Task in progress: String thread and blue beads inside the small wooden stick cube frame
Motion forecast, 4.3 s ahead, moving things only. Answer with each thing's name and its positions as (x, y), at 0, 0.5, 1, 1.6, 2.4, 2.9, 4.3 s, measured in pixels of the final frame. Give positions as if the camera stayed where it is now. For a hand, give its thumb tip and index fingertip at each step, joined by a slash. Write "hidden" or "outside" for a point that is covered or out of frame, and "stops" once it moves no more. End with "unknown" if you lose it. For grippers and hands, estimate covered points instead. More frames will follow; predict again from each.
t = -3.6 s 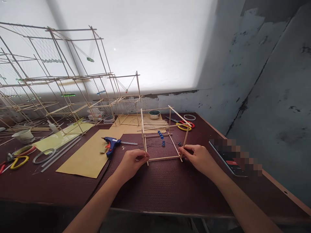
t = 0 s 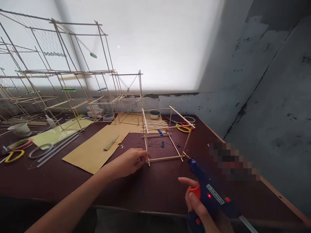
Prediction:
small wooden stick cube frame with blue beads: (165, 135) (165, 134) (165, 127) stops
blue hot glue gun: hidden (196, 187) (186, 186) (176, 182) (173, 182) stops
left hand: (143, 163)/(151, 162) (145, 161)/(150, 164) (155, 156)/(157, 156) (159, 154)/(161, 152) stops

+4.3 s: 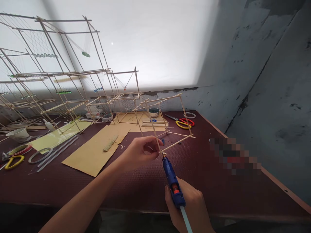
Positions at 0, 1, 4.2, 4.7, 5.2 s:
small wooden stick cube frame with blue beads: (164, 124) (163, 123) (160, 121) (162, 125) (166, 133)
blue hot glue gun: (173, 183) (167, 185) (111, 140) stops
left hand: (159, 154)/(162, 151) (159, 154)/(163, 148) (152, 149)/(158, 145) (152, 154)/(157, 152) (145, 160)/(147, 163)
right hand: (169, 187)/(171, 195) (168, 192)/(167, 189) unknown

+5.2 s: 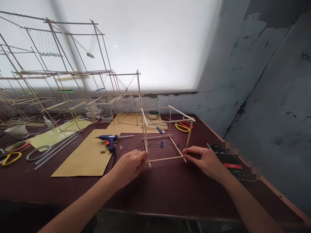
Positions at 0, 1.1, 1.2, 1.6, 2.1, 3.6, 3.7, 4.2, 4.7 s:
right hand: (185, 154)/(183, 155) (169, 129)/(168, 130) stops

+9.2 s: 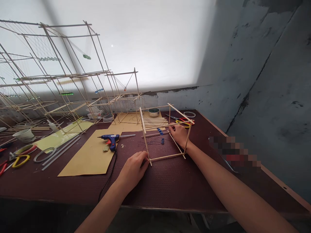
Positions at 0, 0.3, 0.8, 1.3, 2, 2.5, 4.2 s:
left hand: (148, 161)/(148, 164) (148, 161)/(148, 163) (146, 162)/(148, 163) (142, 160)/(146, 161) (129, 149)/(134, 158) (122, 146)/(126, 161) (133, 142)/(143, 158)
right hand: (169, 126)/(168, 126) (170, 126)/(168, 127) (182, 131)/(180, 130) (178, 143)/(177, 143) (187, 146)/(188, 147) (125, 222)/(121, 224) outside/(129, 232)

